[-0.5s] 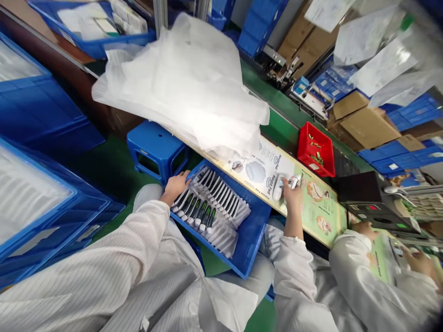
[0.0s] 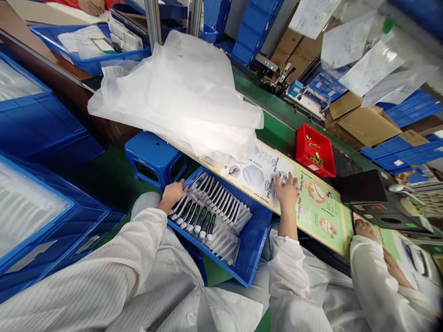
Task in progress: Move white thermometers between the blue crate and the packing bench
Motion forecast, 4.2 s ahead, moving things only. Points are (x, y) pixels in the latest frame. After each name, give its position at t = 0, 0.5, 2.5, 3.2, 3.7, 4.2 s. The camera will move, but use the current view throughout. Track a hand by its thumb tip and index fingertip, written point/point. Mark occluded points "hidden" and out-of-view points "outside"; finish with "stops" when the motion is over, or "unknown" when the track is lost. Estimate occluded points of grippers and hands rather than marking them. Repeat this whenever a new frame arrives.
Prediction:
bunch of white thermometers: (282, 181) (342, 211) (337, 216) hidden hidden hidden
bunch of white thermometers: hidden hidden hidden (235, 221) (287, 184) hidden
right hand: (280, 176)/(292, 171) (331, 207)/(341, 202) unknown

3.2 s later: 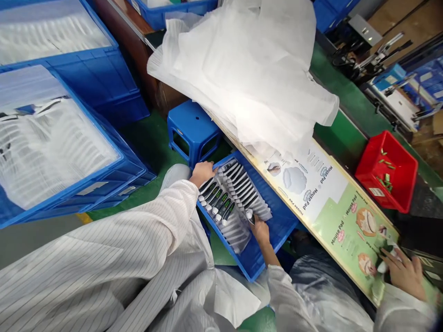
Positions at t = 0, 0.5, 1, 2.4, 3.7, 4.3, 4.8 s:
bunch of white thermometers: (251, 218) (334, 204) hidden (404, 267) hidden hidden hidden
bunch of white thermometers: hidden hidden hidden hidden (237, 212) (239, 219) (273, 212)
right hand: (249, 222)/(250, 214) (335, 196)/(330, 199) unknown

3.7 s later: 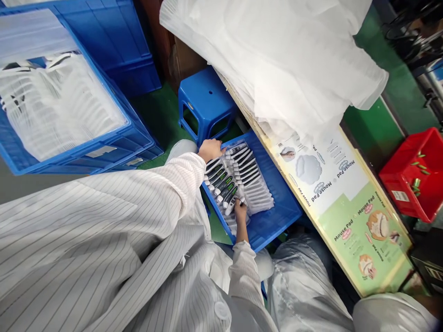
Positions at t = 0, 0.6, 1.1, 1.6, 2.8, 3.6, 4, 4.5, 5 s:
bunch of white thermometers: (240, 197) (241, 203) (278, 201) (335, 198) hidden hidden hidden hidden hidden
bunch of white thermometers: hidden hidden hidden hidden hidden (253, 179) (245, 186) (239, 206) (238, 200)

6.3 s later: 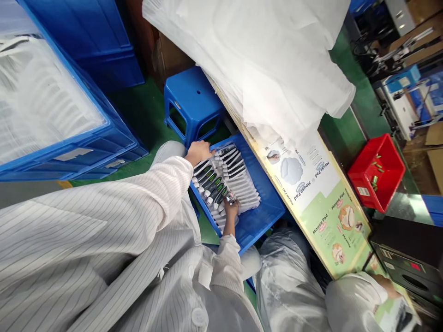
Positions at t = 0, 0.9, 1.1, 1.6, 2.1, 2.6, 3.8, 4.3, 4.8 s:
bunch of white thermometers: (230, 201) (322, 200) (327, 186) (345, 223) (361, 258) stops
bunch of white thermometers: hidden hidden hidden hidden hidden (237, 170) (224, 210) (225, 207) (226, 204)
right hand: (225, 198)/(230, 197) (312, 191)/(319, 192) (319, 184)/(333, 184) unknown

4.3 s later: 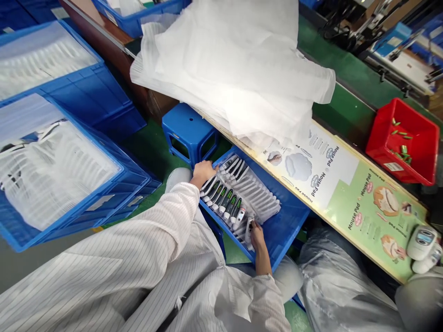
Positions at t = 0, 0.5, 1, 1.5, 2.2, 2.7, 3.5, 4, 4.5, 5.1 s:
bunch of white thermometers: (244, 219) (245, 215) (324, 198) (336, 173) (370, 194) (416, 224) hidden hidden hidden hidden

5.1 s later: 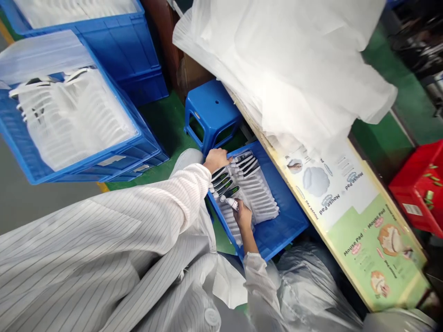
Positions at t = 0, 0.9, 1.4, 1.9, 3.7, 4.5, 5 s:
bunch of white thermometers: (233, 203) (339, 201) (388, 239) hidden hidden hidden hidden
bunch of white thermometers: hidden hidden hidden hidden (222, 196) (286, 194) (344, 191)
right hand: (235, 210)/(235, 201) (361, 192)/(356, 199) (374, 234)/(391, 232) unknown

